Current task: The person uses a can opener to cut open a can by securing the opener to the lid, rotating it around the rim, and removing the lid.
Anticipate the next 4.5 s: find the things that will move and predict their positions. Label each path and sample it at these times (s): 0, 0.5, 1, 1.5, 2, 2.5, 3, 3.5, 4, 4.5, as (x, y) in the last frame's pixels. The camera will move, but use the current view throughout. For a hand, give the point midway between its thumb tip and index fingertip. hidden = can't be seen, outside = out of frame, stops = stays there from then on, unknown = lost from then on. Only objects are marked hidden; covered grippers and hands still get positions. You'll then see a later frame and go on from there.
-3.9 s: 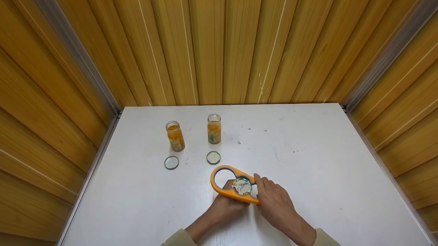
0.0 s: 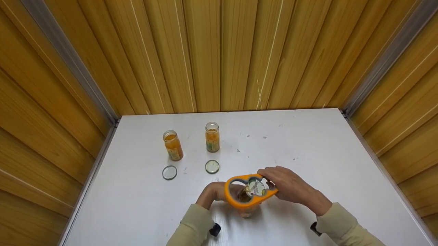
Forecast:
orange and grey jar opener: (252, 189) (268, 179) (286, 174) (297, 173) (300, 175) stops
short glass jar of yellow fruit: hidden (247, 197) (246, 186) (246, 172) (246, 158) (248, 147) (247, 140) stops
round metal jar lid with printed top: (256, 187) (272, 179) (289, 176) (301, 174) (304, 177) stops
right hand: (268, 184) (285, 180) (302, 179) (315, 179) (317, 183) stops

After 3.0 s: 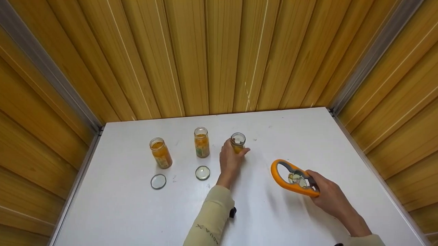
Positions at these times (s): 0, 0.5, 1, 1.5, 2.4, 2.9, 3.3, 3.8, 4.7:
orange and grey jar opener: (295, 178) (296, 178) (296, 178) (293, 177) (280, 180) (271, 186) (264, 191) (257, 200) (250, 205)
round metal jar lid with printed top: (298, 180) (299, 180) (298, 179) (296, 178) (283, 181) (274, 187) (268, 194) (262, 201) (254, 208)
left hand: (243, 146) (243, 146) (240, 144) (237, 149) (251, 167) (264, 185) (264, 191) (262, 201) (256, 204)
right hand: (311, 186) (311, 186) (312, 185) (309, 184) (297, 187) (286, 190) (279, 194) (271, 201) (264, 206)

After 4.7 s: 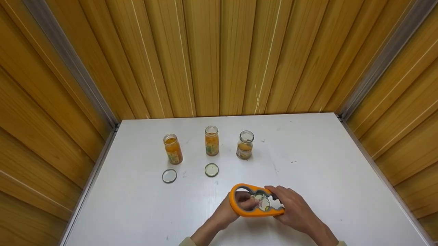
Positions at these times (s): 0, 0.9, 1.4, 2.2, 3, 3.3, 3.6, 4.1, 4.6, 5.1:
orange and grey jar opener: (257, 201) (262, 196) (281, 181) (299, 175) (304, 174) (304, 174) (305, 174) (305, 175) (306, 172) (305, 171)
round metal jar lid with printed top: (261, 203) (251, 203) (236, 186) (236, 166) (245, 163) (244, 163) (245, 167) stops
left hand: (263, 200) (255, 206) (238, 186) (239, 166) (250, 167) (248, 167) (246, 170) (248, 175) stops
right hand: (270, 203) (277, 200) (294, 192) (311, 187) (316, 187) (316, 187) (316, 187) (316, 188) (317, 187) (317, 184)

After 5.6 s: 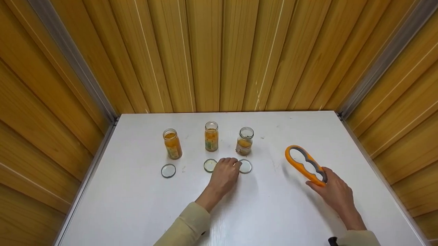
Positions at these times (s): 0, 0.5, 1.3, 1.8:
left hand: (243, 167) (236, 174) (201, 191) (183, 193)

